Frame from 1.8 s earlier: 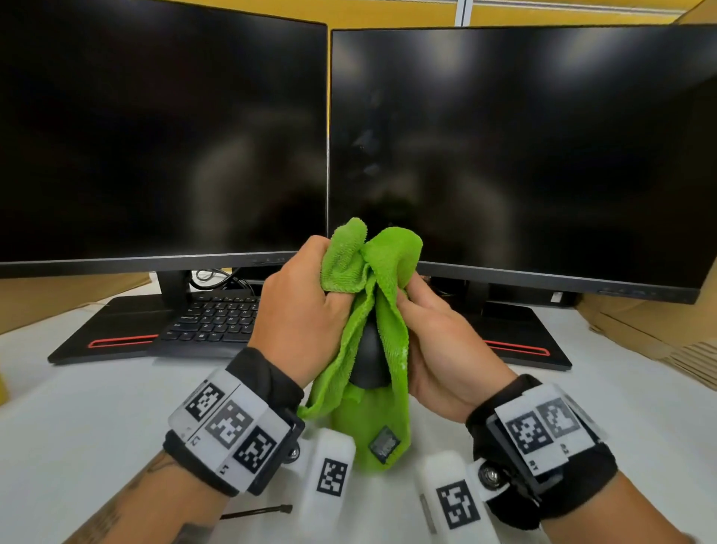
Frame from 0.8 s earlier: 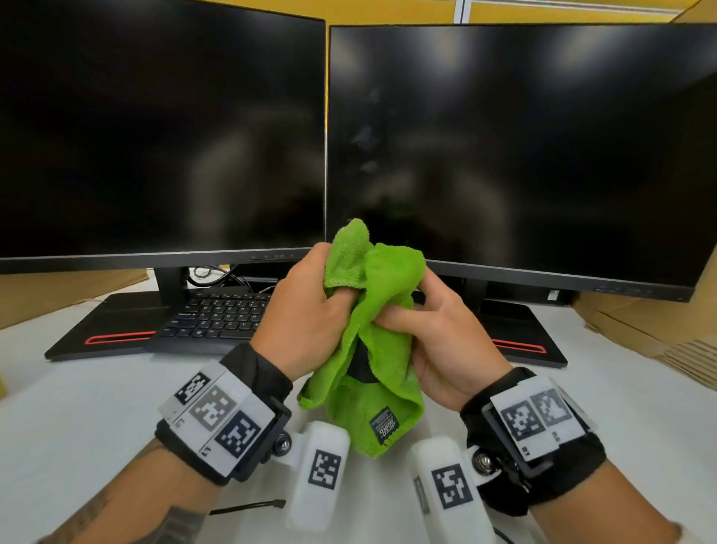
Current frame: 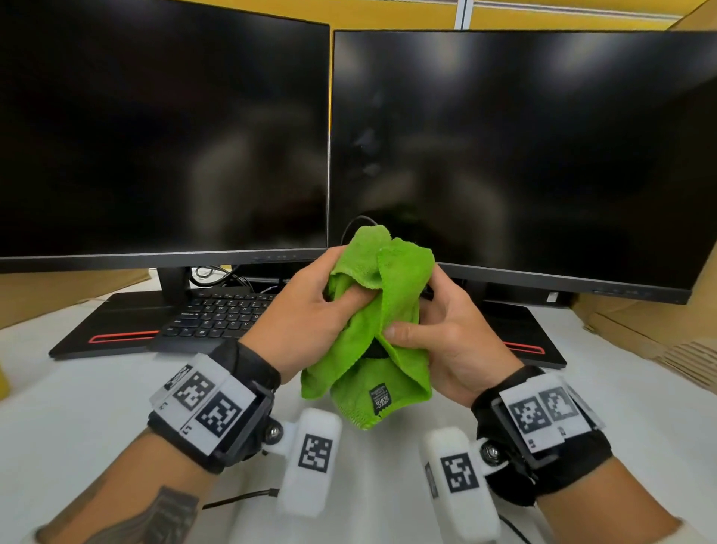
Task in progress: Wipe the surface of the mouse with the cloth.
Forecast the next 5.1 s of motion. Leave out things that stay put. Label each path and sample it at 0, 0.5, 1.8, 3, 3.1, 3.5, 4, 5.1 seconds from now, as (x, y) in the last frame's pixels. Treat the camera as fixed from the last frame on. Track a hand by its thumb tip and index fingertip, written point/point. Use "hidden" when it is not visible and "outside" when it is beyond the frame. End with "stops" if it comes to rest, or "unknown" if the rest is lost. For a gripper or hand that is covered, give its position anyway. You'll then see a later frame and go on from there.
green microfiber cloth: (375, 320) (389, 314) (383, 325) (388, 329) (389, 329) (400, 325) (395, 322) (379, 326)
black wired computer mouse: (376, 348) hidden (392, 284) (401, 280) (402, 278) (407, 286) (397, 282) (392, 344)
left hand: (377, 281)/(381, 257) (394, 343)/(374, 242) (365, 289)/(385, 268) (379, 292)/(394, 279) (384, 299)/(397, 276) (370, 289)/(388, 267) (361, 265)/(385, 249) (380, 284)/(396, 284)
right hand: (379, 332)/(377, 265) (406, 284)/(387, 262) (415, 285)/(396, 267) (398, 297)/(395, 268) (402, 292)/(392, 266) (433, 276)/(414, 269) (426, 276)/(400, 259) (392, 301)/(382, 290)

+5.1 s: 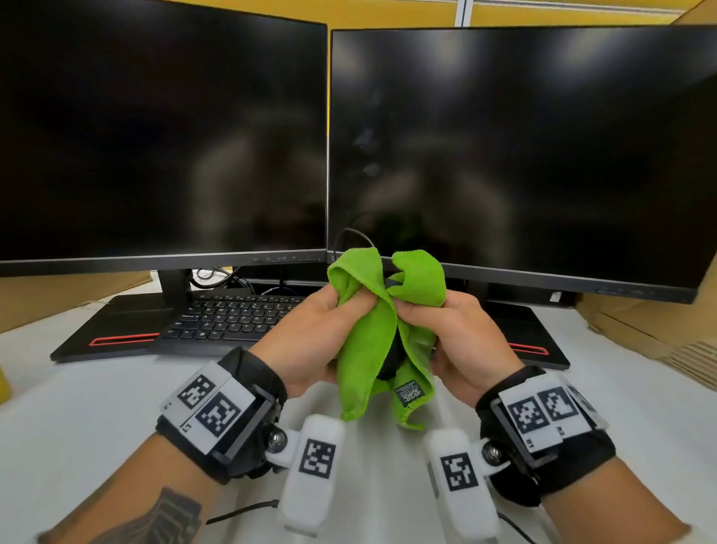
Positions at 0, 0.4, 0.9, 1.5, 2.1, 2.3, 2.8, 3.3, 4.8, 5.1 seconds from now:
green microfiber cloth: (379, 328) (374, 320) (414, 304) (352, 320) (352, 298) (361, 296) (350, 321) (347, 314) (351, 293) (396, 304)
black wired computer mouse: (392, 345) (394, 320) (394, 306) (383, 301) (416, 268) (416, 269) (393, 312) (397, 295) (420, 268) (419, 266)
left hand: (380, 285)/(395, 285) (388, 323)/(387, 286) (371, 304)/(383, 281) (352, 278)/(375, 279) (325, 240)/(361, 256) (335, 247)/(369, 263) (366, 269)/(365, 274) (355, 280)/(361, 277) (321, 281)/(345, 235) (428, 320)/(392, 238)
right hand: (392, 302)/(382, 291) (408, 282)/(389, 283) (473, 249)/(484, 263) (382, 319)/(391, 273) (443, 267)/(406, 252) (445, 270)/(409, 250) (404, 300)/(369, 282) (425, 284)/(382, 272) (444, 265)/(417, 244) (394, 304)/(391, 266)

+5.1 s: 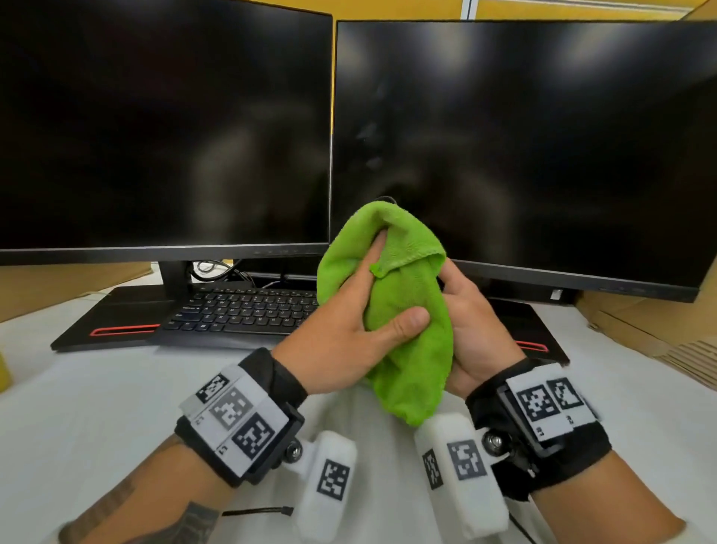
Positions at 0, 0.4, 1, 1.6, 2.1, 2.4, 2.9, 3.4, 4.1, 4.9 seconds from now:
green microfiber cloth: (398, 297) (397, 299) (363, 311) (376, 344) (348, 347) (353, 371) (349, 365) (368, 312) (367, 318) (320, 343)
black wired computer mouse: (421, 261) (420, 258) (417, 254) (370, 254) (396, 267) (407, 273) (405, 272) (409, 278) (439, 250) (419, 273)
left hand: (430, 314)/(395, 232) (419, 311)/(387, 316) (356, 246)/(384, 289) (382, 283)/(386, 276) (383, 270)/(389, 288) (393, 277)/(386, 319) (372, 253)/(339, 309) (348, 230)/(394, 274) (363, 275)/(367, 259) (338, 266)/(328, 264)
right hand: (396, 297)/(393, 260) (402, 295)/(403, 270) (435, 268)/(408, 234) (397, 290)/(375, 286) (414, 266)/(401, 261) (417, 270)/(393, 252) (400, 293)/(396, 255) (405, 275)/(422, 267) (465, 244)/(432, 241) (447, 256)/(401, 257)

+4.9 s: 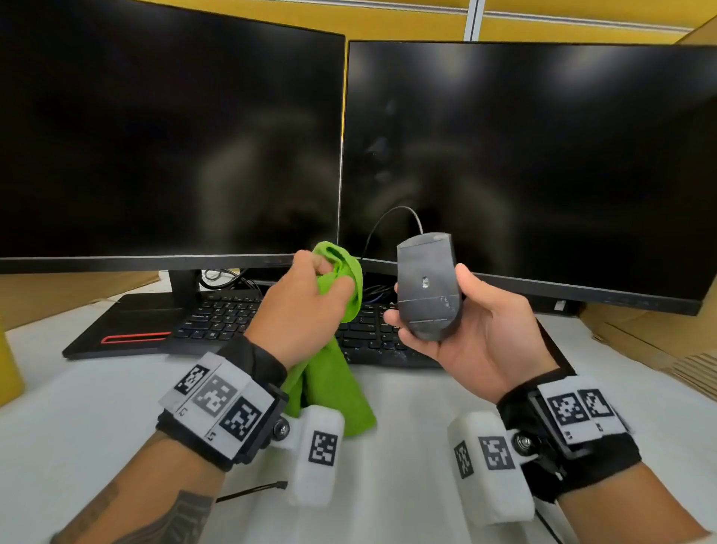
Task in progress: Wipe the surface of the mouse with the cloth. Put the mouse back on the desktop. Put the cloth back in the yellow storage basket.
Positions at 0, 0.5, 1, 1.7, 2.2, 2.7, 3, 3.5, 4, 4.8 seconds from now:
green microfiber cloth: (330, 353) (375, 329) (365, 313) (359, 339) (342, 331) (394, 325) (412, 330) (389, 331) (383, 312) (404, 304)
black wired computer mouse: (428, 285) (409, 302) (392, 324) (432, 279) (419, 292) (521, 305) (591, 350) (521, 360) (493, 352) hidden
left hand: (349, 277)/(338, 275) (385, 282)/(405, 263) (373, 266)/(378, 253) (373, 294)/(377, 292) (327, 259)/(332, 259) (390, 240)/(407, 249) (428, 215)/(435, 266) (411, 225)/(415, 269) (400, 224)/(405, 260) (424, 232)/(416, 217)
right hand: (456, 269)/(410, 269) (410, 295)/(403, 273) (395, 309)/(380, 281) (459, 267)/(430, 248) (448, 298)/(411, 264) (532, 294)/(520, 295) (581, 335)/(589, 337) (494, 338)/(516, 325) (464, 337)/(491, 322) (415, 289)/(415, 258)

